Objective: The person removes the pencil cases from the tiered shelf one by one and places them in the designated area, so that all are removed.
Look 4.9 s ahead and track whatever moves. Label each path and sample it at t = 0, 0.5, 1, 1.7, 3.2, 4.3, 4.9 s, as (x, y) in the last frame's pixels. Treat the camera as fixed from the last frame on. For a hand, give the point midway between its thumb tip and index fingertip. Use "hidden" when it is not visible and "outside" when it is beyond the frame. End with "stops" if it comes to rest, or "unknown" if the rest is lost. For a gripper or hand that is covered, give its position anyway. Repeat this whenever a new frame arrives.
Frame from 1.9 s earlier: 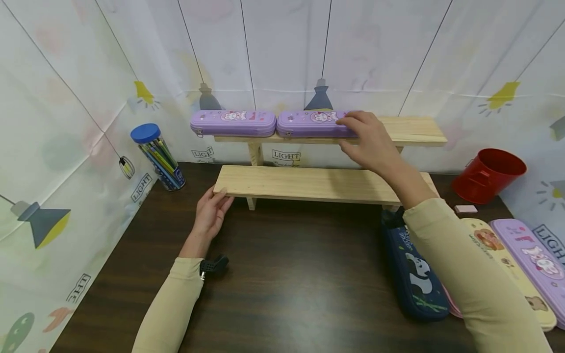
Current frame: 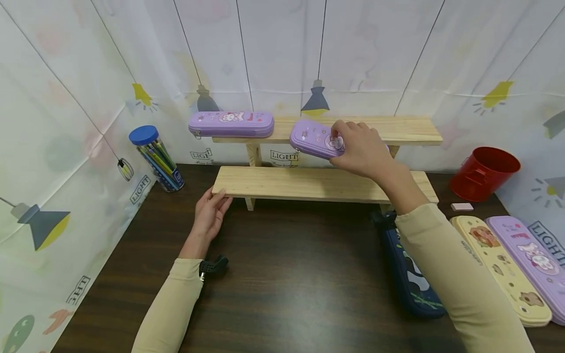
purple cartoon pencil case: (334, 143) (337, 159) (334, 185) (322, 218) (346, 249) (367, 260) (362, 264)
right hand: (342, 149) (349, 164) (343, 192) (330, 224) (347, 242) (370, 236) (329, 185)

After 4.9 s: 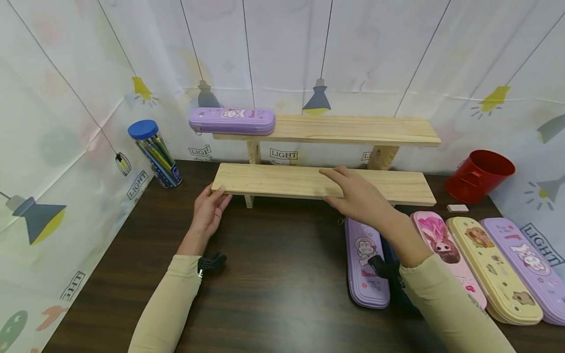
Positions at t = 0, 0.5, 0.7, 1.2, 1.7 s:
right hand: (330, 184) (299, 155) (290, 148) (275, 133) unknown

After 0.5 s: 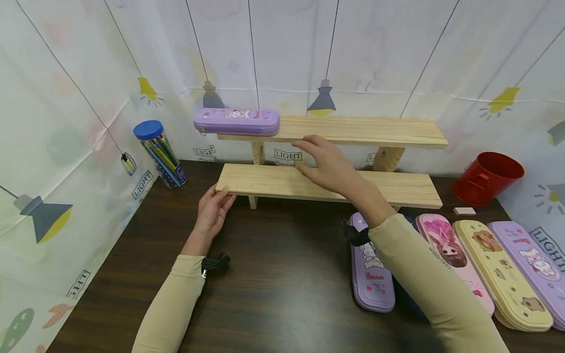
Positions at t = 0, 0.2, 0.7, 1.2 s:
right hand: (304, 156) (295, 149) (280, 134) unknown

